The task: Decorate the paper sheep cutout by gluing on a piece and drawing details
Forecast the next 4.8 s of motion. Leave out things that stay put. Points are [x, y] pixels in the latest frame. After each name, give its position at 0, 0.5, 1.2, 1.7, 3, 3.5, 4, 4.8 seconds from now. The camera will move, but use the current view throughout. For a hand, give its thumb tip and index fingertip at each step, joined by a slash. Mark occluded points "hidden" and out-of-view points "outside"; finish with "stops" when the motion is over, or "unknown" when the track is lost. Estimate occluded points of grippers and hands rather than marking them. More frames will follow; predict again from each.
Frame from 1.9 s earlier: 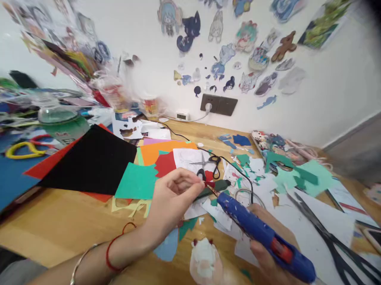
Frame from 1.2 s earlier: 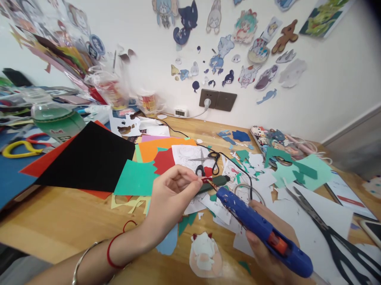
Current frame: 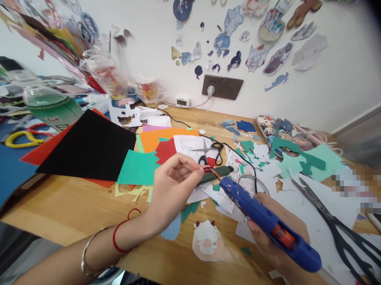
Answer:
blue hot glue gun: [269, 223] [272, 225] [268, 226] [274, 229] [277, 223] [264, 208] [276, 218] [271, 220]
small dark red paper piece: [208, 168] [206, 167] [208, 170] [207, 170] [206, 169] [210, 171] [236, 208] [236, 222]
left hand: [204, 169]/[198, 170] [201, 166]/[194, 169] [204, 172]/[198, 173] [202, 169]/[196, 170] [201, 169]/[194, 170] [204, 170]/[198, 170] [232, 201]/[221, 193] [241, 231]/[222, 210]
right hand: [246, 216]/[253, 220] [251, 220]/[248, 210] [245, 217]/[255, 227] [249, 223]/[261, 228] [249, 212]/[265, 224] [272, 202]/[259, 188] [281, 203]/[262, 188] [236, 220]/[237, 226]

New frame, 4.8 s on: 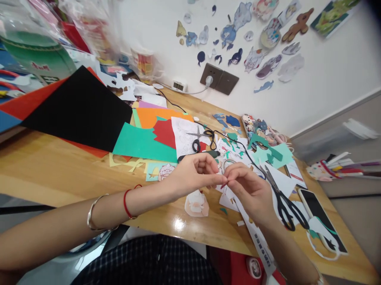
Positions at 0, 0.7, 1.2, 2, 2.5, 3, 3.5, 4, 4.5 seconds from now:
blue hot glue gun: [247, 185] [245, 184] [245, 184] [245, 184] [245, 184] [276, 189] [337, 178] [331, 182] [270, 181]
small dark red paper piece: [227, 181] [207, 207] stops
left hand: [231, 184]/[217, 174] [181, 219]/[190, 230] [189, 230]/[199, 227] [188, 233]/[199, 223] [184, 222]/[190, 231] [204, 175]/[208, 185] [266, 179]/[290, 176] [254, 173]/[273, 170] [249, 174]/[240, 185]
right hand: [227, 180]/[228, 183] [209, 200]/[213, 208] [206, 200]/[207, 209] [215, 225]/[204, 213] [257, 196]/[243, 183] [273, 185]/[264, 176] [291, 180]/[308, 165] [285, 180]/[297, 165] [270, 179]/[258, 172]

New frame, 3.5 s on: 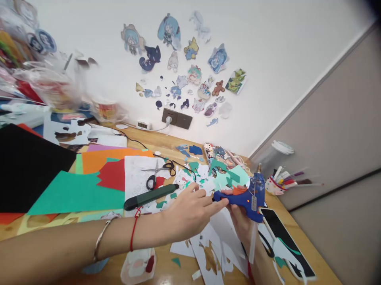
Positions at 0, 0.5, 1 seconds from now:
blue hot glue gun: [247, 198] [247, 202] [218, 209]
left hand: [209, 208]/[226, 201] [202, 203]/[218, 196] [185, 208]/[176, 223]
right hand: [234, 203]/[238, 187] [228, 204]/[233, 188] [225, 204]/[213, 199]

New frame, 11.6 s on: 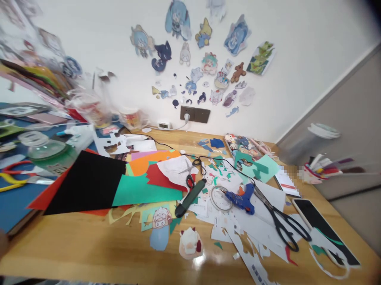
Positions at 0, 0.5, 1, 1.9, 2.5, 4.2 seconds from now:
black and orange paper sheets: [86, 182] [99, 187] [136, 175] [140, 176] stops

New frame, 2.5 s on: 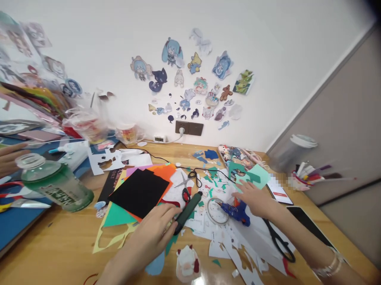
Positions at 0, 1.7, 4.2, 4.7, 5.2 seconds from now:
blue hot glue gun: [237, 211] hidden hidden outside outside
left hand: [175, 222]/[184, 212] [185, 193]/[186, 180] [132, 204]/[133, 224] [129, 204]/[130, 220] [124, 203]/[128, 212]

